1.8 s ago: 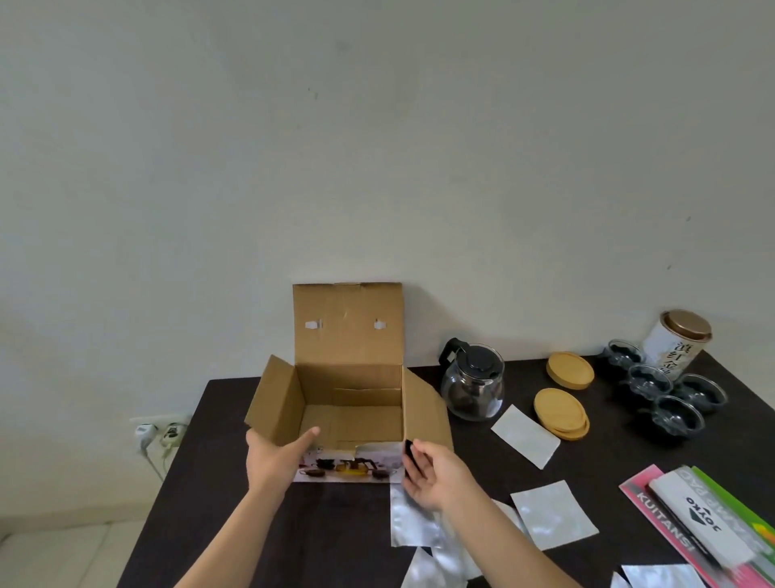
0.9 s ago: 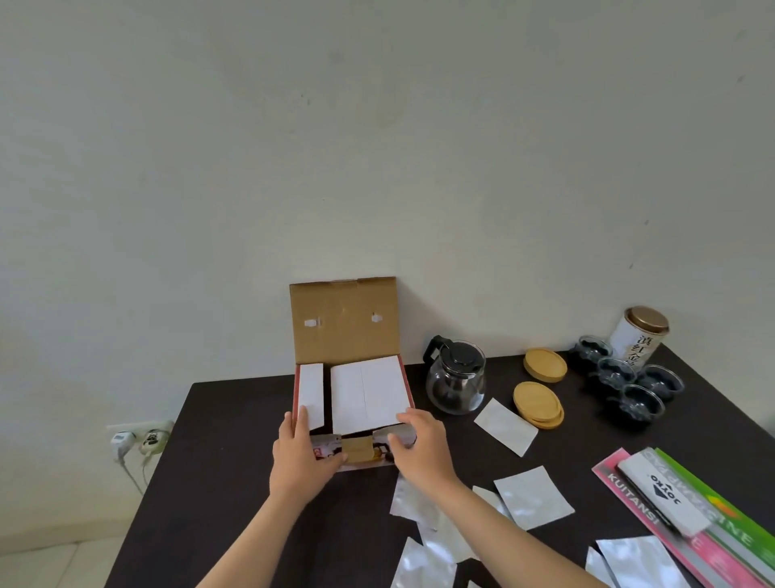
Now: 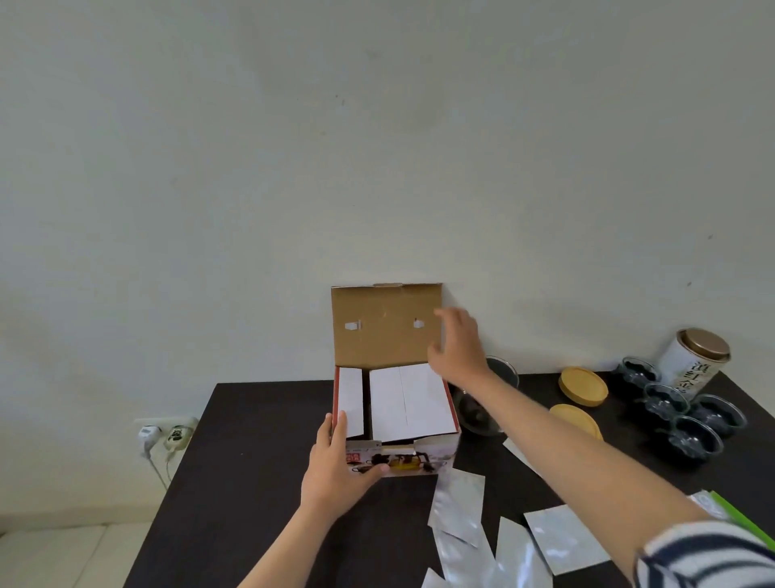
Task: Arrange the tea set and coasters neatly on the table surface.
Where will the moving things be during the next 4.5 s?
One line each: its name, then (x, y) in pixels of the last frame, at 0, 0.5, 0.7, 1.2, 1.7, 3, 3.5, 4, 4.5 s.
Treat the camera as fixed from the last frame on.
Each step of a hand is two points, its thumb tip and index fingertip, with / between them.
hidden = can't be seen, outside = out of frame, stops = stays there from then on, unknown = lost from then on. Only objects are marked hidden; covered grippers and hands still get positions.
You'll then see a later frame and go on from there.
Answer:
red cardboard tea set box: (394, 412) (393, 414) (395, 413) (389, 416) (390, 415) (391, 414) (395, 404) (404, 384) (405, 383)
left hand: (387, 463)/(339, 405) (384, 463)/(339, 404) (386, 461)/(334, 406) (351, 436)/(322, 411) (350, 440)/(328, 405) (353, 451)/(332, 409) (361, 436)/(337, 398) (375, 413)/(354, 376) (450, 464)/(423, 426)
right hand: (436, 344)/(438, 313) (419, 325)/(423, 295) (426, 348)/(428, 331) (430, 431)/(422, 421) (432, 432)/(422, 423) (415, 459)/(408, 442) (416, 415)/(418, 406) (427, 402)/(431, 374) (506, 472)/(508, 438)

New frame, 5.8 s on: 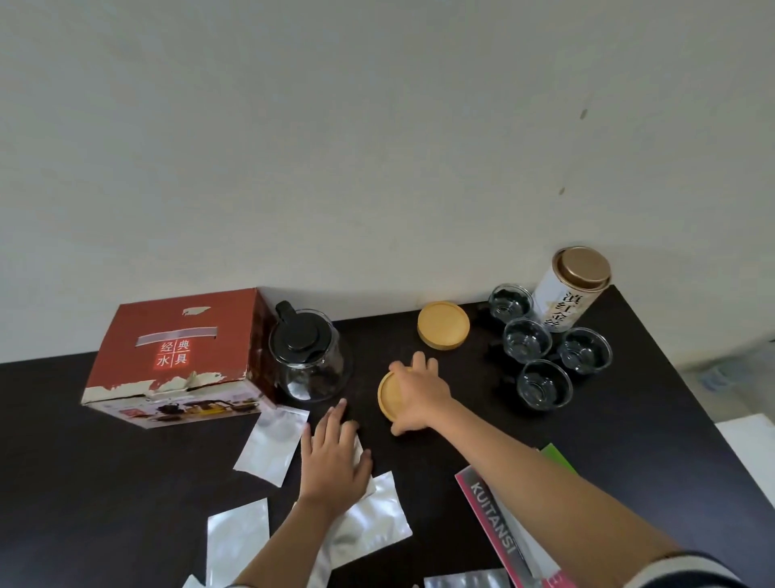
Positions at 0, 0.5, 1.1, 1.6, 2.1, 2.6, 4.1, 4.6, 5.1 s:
round wooden coaster: (402, 394) (425, 375) (464, 388) stops
round wooden coaster: (443, 324) (443, 324) (443, 324) (437, 323) (425, 326) (391, 333) (450, 332) stops
round wooden coaster: (443, 331) (443, 331) (443, 331) (437, 330) (425, 332) (391, 339) stops
glass cup with black handle: (509, 304) (509, 304) (509, 304) (509, 304) (509, 304) (509, 304) (508, 303) (470, 298) (389, 330)
left hand: (367, 456)/(356, 436) (371, 455)/(355, 417) stops
right hand: (392, 429)/(392, 364) (414, 412)/(420, 343) (459, 427)/(451, 358) (453, 360)/(449, 331) (411, 353)/(440, 307) (373, 363)/(403, 311) (494, 315)/(516, 290) (450, 314)/(479, 283) (374, 348)/(391, 318)

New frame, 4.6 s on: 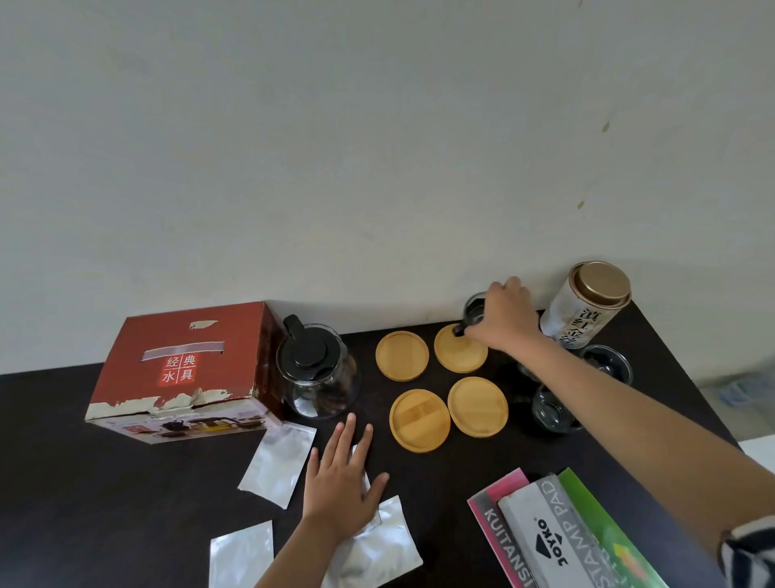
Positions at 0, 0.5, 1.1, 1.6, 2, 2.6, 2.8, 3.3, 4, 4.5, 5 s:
glass cup with black handle: (482, 313) (398, 345) stops
glass cup with black handle: (533, 365) (533, 365) (533, 365) (539, 355) (483, 336) (468, 336) stops
glass cup with black handle: (557, 409) (557, 409) (557, 409) (557, 409) (557, 409) (557, 409) (557, 402) (563, 405) (433, 413) (423, 412) (423, 412)
right hand: (462, 330)/(492, 298) (383, 363)/(400, 332) (402, 355)/(426, 323) (526, 377)/(538, 336) (475, 354)/(490, 314) (498, 388)/(519, 342) (527, 415)/(572, 375) (533, 413)/(563, 404) (413, 433)/(445, 398) (432, 426)/(477, 393) (574, 370)/(651, 378)

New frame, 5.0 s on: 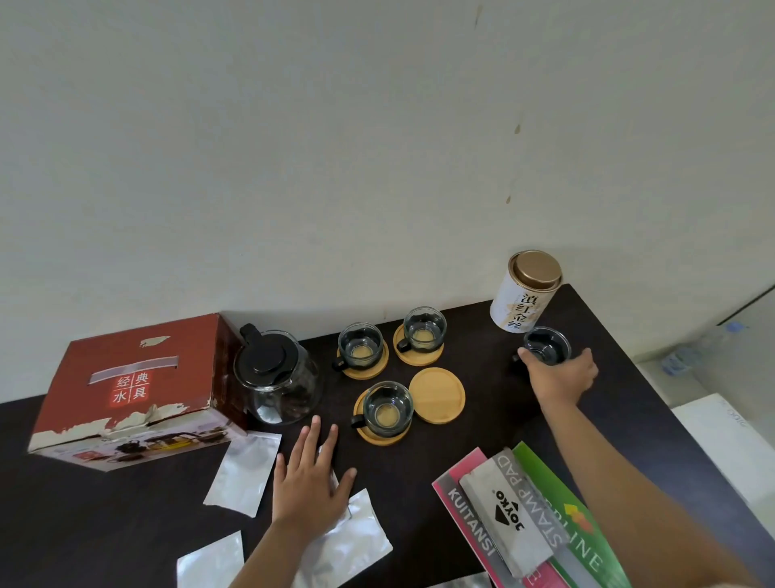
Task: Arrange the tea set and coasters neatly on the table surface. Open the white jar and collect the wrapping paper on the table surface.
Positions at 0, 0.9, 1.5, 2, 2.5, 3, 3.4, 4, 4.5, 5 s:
glass cup with black handle: (545, 349) (448, 385) (441, 386) stops
white tea jar: (524, 295) (524, 295) (524, 295) (527, 299) (505, 300) (498, 301) (488, 302) (492, 299) stops
round gold jar lid: (536, 268) (536, 268) (536, 268) (536, 268) (534, 266) (570, 282) (515, 366) (508, 363) stops
left hand: (352, 470)/(332, 431) (352, 468)/(333, 421) (359, 455)/(325, 412) (534, 345)/(487, 310) (542, 306)/(503, 280) (541, 308)/(504, 278) (525, 312)/(486, 278) (529, 320)/(470, 284) (508, 391)/(453, 361) outside
right hand: (521, 351)/(587, 352) (423, 397)/(456, 368) (429, 399)/(475, 366) (564, 302)/(568, 284) (521, 279)/(539, 248) (558, 292)/(578, 268) (506, 379)/(518, 345) (501, 380)/(515, 347) (508, 426)/(517, 384) outside

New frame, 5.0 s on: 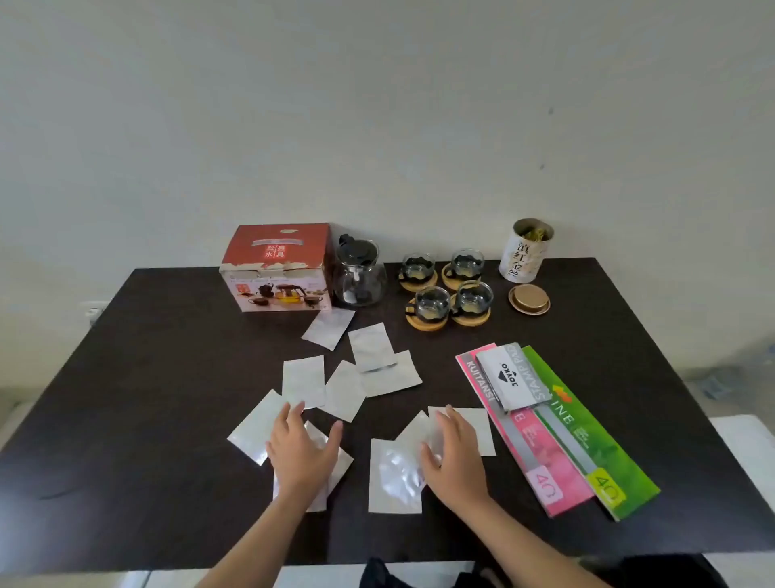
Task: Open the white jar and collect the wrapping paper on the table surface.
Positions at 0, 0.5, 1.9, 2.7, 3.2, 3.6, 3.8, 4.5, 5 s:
bunch of silver foil wrappers: (361, 418) (346, 429) (348, 429) (350, 421) (352, 424) (340, 418) (341, 419) (339, 414) (326, 442)
left hand: (339, 423)/(303, 405) (335, 481)/(283, 457) (343, 448)/(307, 410) (333, 428)/(289, 395) (336, 377)/(324, 358) (315, 407)/(317, 379) (320, 434)/(303, 369) (312, 393)/(298, 359) (292, 419)/(297, 381)
right hand: (423, 448)/(435, 415) (380, 484)/(415, 455) (331, 359)/(339, 347) (358, 447)/(378, 392) (344, 456)/(364, 408) (329, 436)/(358, 414) (353, 403)/(386, 376) (329, 439)/(388, 418) (307, 427)/(371, 408)

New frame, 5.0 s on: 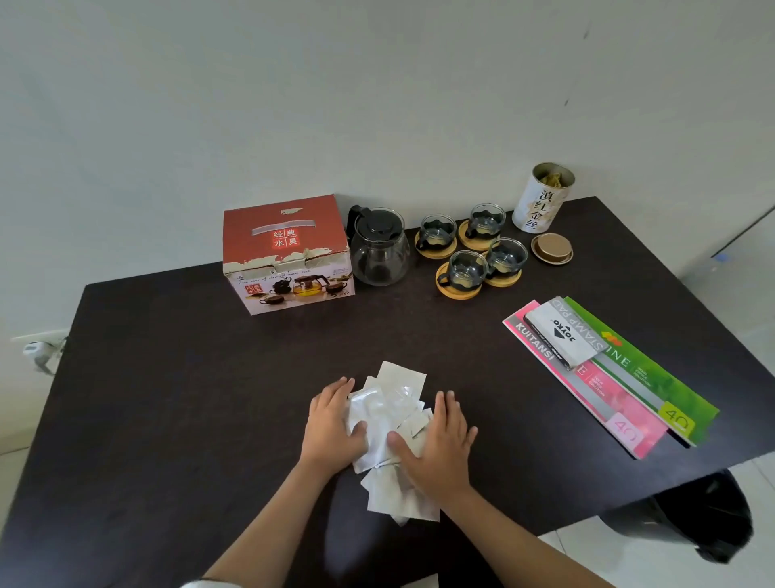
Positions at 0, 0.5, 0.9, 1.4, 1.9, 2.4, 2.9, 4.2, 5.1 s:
bunch of silver foil wrappers: (392, 436) (391, 436) (398, 442) (399, 425) (408, 430) (402, 433) (408, 425) outside outside
left hand: (363, 425)/(351, 382) (374, 427)/(361, 408) (368, 429)/(362, 420) (378, 414)/(386, 366) (392, 429)/(379, 395) (394, 436)/(381, 415) (402, 430)/(392, 411) outside outside/(739, 464)
right hand: (390, 432)/(440, 393) (370, 453)/(416, 419) (391, 469)/(451, 412) (394, 467)/(431, 412) (416, 476)/(468, 434) (404, 449)/(415, 443) (421, 434)/(422, 415) outside outside

